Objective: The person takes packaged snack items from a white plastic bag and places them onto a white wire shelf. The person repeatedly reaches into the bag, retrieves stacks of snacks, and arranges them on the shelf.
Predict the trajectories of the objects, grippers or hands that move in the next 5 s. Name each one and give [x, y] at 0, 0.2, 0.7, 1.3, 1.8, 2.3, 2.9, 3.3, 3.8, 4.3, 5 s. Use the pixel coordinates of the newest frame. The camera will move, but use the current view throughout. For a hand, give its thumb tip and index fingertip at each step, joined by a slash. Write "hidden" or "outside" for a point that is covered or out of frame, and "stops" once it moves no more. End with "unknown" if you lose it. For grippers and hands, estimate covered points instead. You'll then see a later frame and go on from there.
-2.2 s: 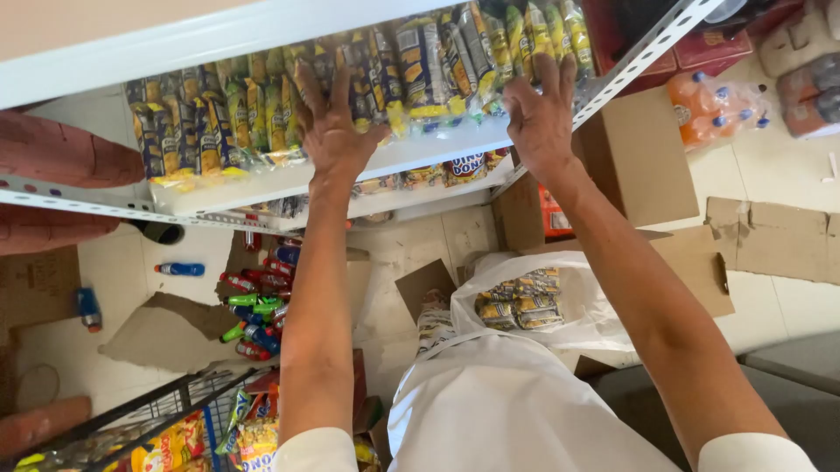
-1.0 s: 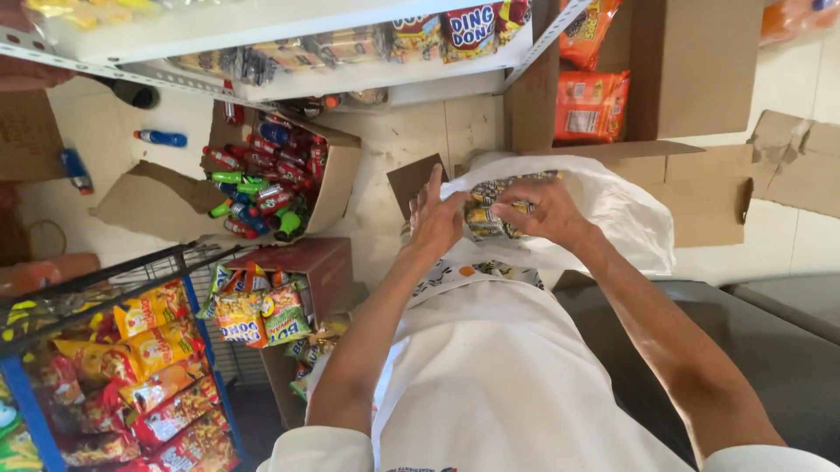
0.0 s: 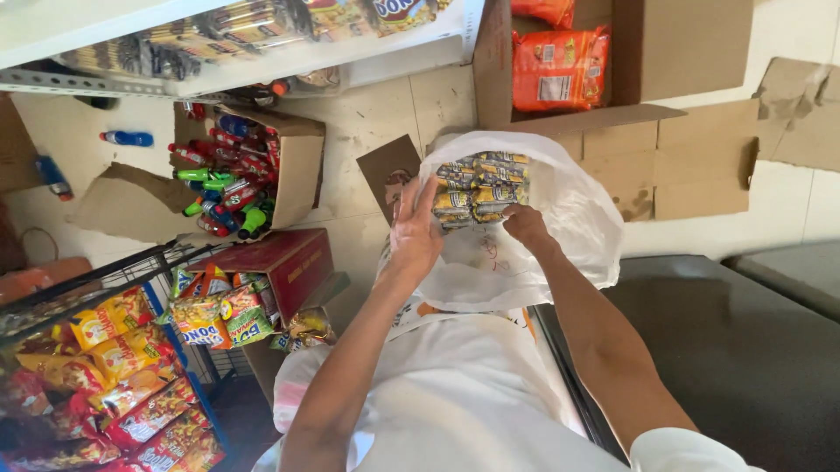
white plastic bag: [558, 229] [558, 238] [497, 234] [512, 219] [511, 228] [518, 225] [534, 269] stops
bundle of blue and yellow snack packs: [480, 187] [480, 187] [476, 203] hidden hidden [472, 211] [442, 266] [443, 288] [431, 304] [419, 322] [408, 317]
left hand: [427, 229]/[433, 178] [443, 234]/[447, 186] [469, 277]/[482, 248] [485, 291]/[491, 260] [486, 284]/[489, 256] [489, 272]/[492, 245] [475, 219]/[473, 221] [470, 244]/[435, 210] [485, 240]/[448, 206] [471, 256]/[469, 207] [438, 249]/[444, 208]
right hand: [509, 221]/[503, 214] [509, 220]/[507, 214] [540, 206]/[520, 195] [514, 212]/[499, 206] [501, 228]/[499, 219] [494, 227]/[497, 209] [471, 276]/[471, 242] [486, 241]/[489, 218] [492, 209]/[485, 205] [501, 185]/[489, 192] [497, 177]/[494, 187]

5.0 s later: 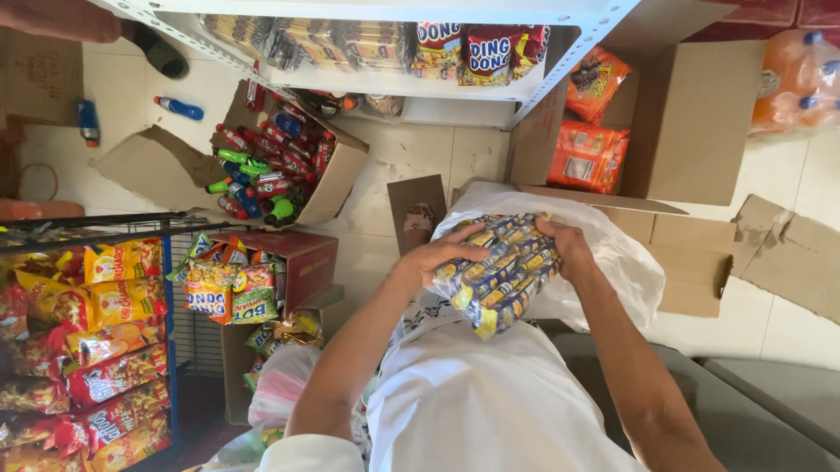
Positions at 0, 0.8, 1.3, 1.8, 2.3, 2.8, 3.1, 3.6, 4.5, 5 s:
bundle of blue and yellow snack packs: [501, 270] [493, 275] [493, 263] [479, 226] [446, 179] [402, 146] [409, 124] [397, 93] outside outside
left hand: [486, 255]/[488, 229] [458, 280]/[488, 231] [443, 274]/[481, 212] [427, 249]/[462, 165] [414, 222]/[423, 131] [392, 200]/[387, 115] [435, 208]/[370, 113] [432, 189]/[380, 106] outside outside
right hand: [537, 217]/[529, 227] [556, 214]/[548, 219] [579, 202]/[563, 198] [602, 143]/[580, 139] [521, 129]/[543, 90] [490, 122]/[519, 86] [475, 186]/[488, 114] [466, 179]/[487, 87] [378, 118]/[370, 65] [434, 118]/[433, 82]

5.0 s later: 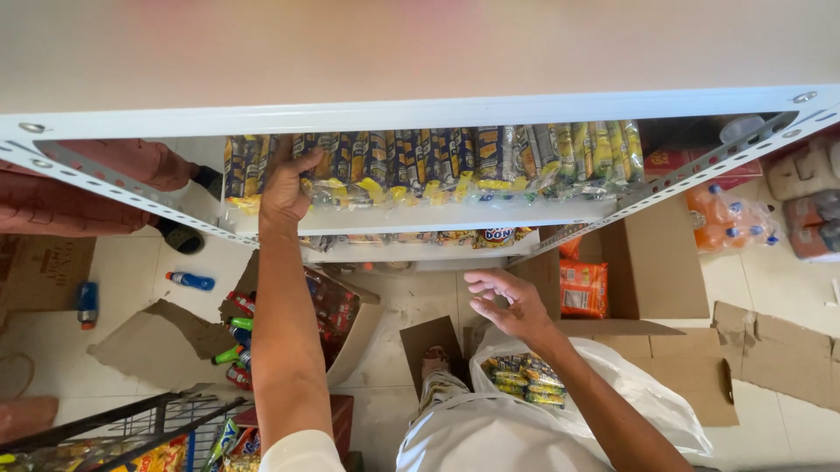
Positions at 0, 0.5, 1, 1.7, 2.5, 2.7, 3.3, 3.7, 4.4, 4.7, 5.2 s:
white plastic bag: [604, 387] [604, 387] [604, 387] [604, 387] [604, 387] [604, 387] [604, 387] [604, 387] [579, 415] [561, 422] [548, 424]
bundle of blue and yellow snack packs: [341, 164] [357, 164] [391, 169] [376, 177] stops
left hand: [319, 155]/[298, 122] [327, 148]/[302, 121] [432, 208]/[421, 162] [426, 194]/[415, 155] [406, 183]/[408, 157] [404, 182]/[405, 155] [408, 181]/[418, 164] [404, 192]/[415, 162] [487, 390]/[507, 372] [480, 386]/[491, 359] [487, 385]/[500, 361]
right hand: [473, 304]/[469, 277] [478, 309]/[474, 285] [514, 214]/[531, 173] [490, 198]/[501, 139] [500, 197]/[501, 156] [499, 207]/[496, 162] [501, 206]/[489, 162] [513, 213]/[498, 170] [538, 401]/[525, 388] [511, 398]/[505, 381] [515, 397]/[522, 388]

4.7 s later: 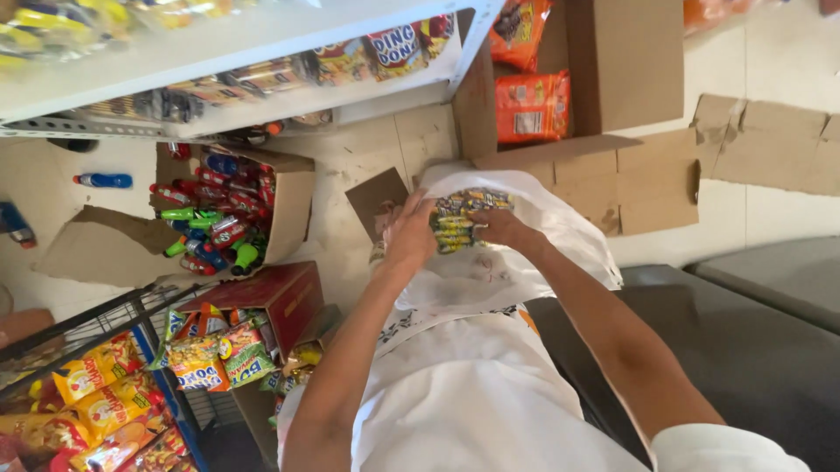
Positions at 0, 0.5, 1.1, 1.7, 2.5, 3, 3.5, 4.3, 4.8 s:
white plastic bag: [518, 249] [507, 247] [490, 224] [497, 222] [503, 232] [545, 218] outside stops
bundle of blue and yellow snack packs: [472, 203] [472, 203] [473, 175] [474, 153] [487, 164] [524, 243] [584, 302] [382, 269] [268, 283]
left hand: [424, 232]/[433, 200] [426, 231]/[437, 202] [488, 244]/[490, 225] [456, 247]/[453, 231] [478, 234]/[465, 223] [457, 234]/[439, 226] [468, 260]/[446, 230] [311, 212]/[314, 175] [300, 207]/[281, 187]
right hand: [475, 232]/[469, 216] [489, 227]/[497, 216] [491, 235]/[499, 224] [531, 266]/[537, 253] [551, 280]/[553, 266] [549, 221]/[547, 201] [600, 222]/[582, 182] [569, 120]/[567, 69] [547, 151]/[563, 62]

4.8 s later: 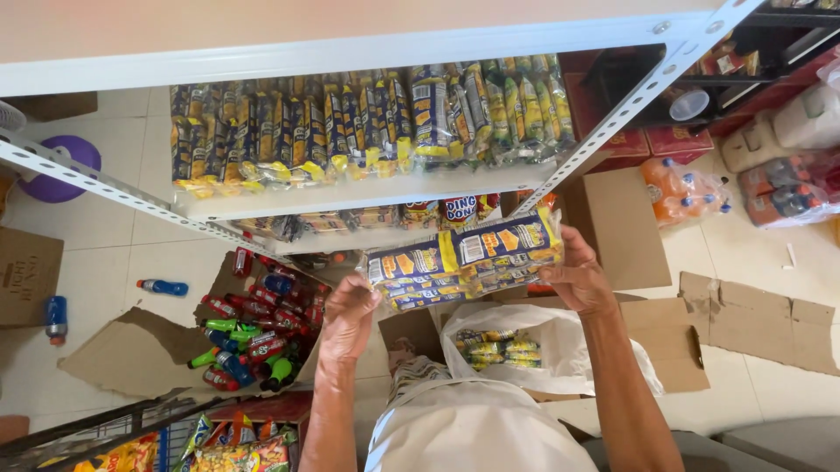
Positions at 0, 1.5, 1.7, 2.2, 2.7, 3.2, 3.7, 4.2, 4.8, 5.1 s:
bundle of blue and yellow snack packs: [463, 262] [429, 242] [439, 258] [433, 276] [414, 272] [404, 268] [398, 253] [278, 186] [208, 135] [218, 143]
left hand: [377, 296]/[368, 281] [343, 277]/[346, 254] [341, 266]/[381, 264] [379, 274]/[380, 248] [400, 291]/[350, 239] [406, 293]/[396, 257] [384, 298]/[365, 238] [274, 247]/[247, 213] [159, 116]/[149, 84] [164, 136]/[163, 107]
right hand: [542, 275]/[548, 227] [500, 242]/[519, 223] [487, 285]/[502, 272] [527, 328]/[533, 315] [492, 291]/[484, 272] [471, 338]/[460, 341] [472, 307]/[488, 236] [390, 287]/[390, 238] [432, 295]/[428, 281] [430, 294]/[425, 283]

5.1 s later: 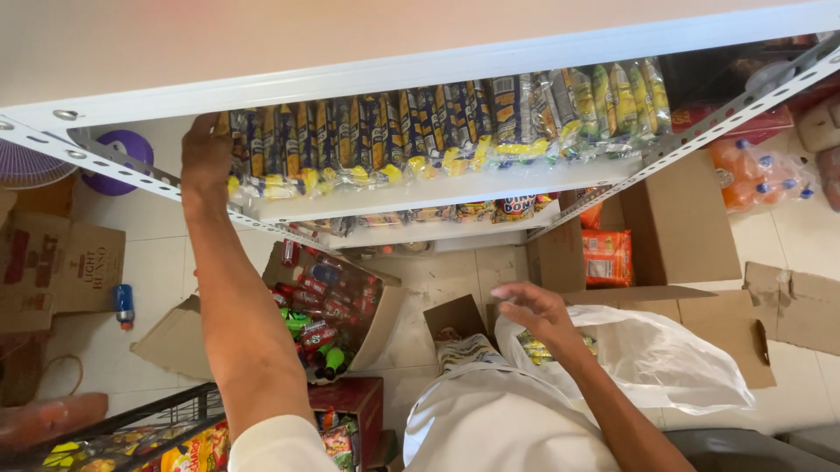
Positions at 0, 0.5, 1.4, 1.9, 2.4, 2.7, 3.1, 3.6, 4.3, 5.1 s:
white plastic bag: [623, 357] [623, 357] [623, 357] [623, 357] [623, 357] [623, 357] [623, 357] [623, 357] [674, 375] [633, 399]
left hand: [227, 143]/[223, 111] [333, 157]/[280, 108] [355, 180]/[328, 139] [353, 176]/[327, 135] [353, 178]/[328, 136] [354, 174]/[323, 134] [350, 176]/[308, 136] [442, 236]/[411, 199] [543, 351]/[551, 338] [532, 359]/[545, 332]
right hand: [504, 309]/[497, 297] [431, 194]/[429, 156] [518, 162]/[499, 108] [513, 165]/[486, 112] [505, 172]/[493, 119] [525, 179]/[517, 125] [546, 197]/[546, 145] [563, 236]/[566, 189] [580, 350]/[577, 344] [589, 372]/[584, 353]

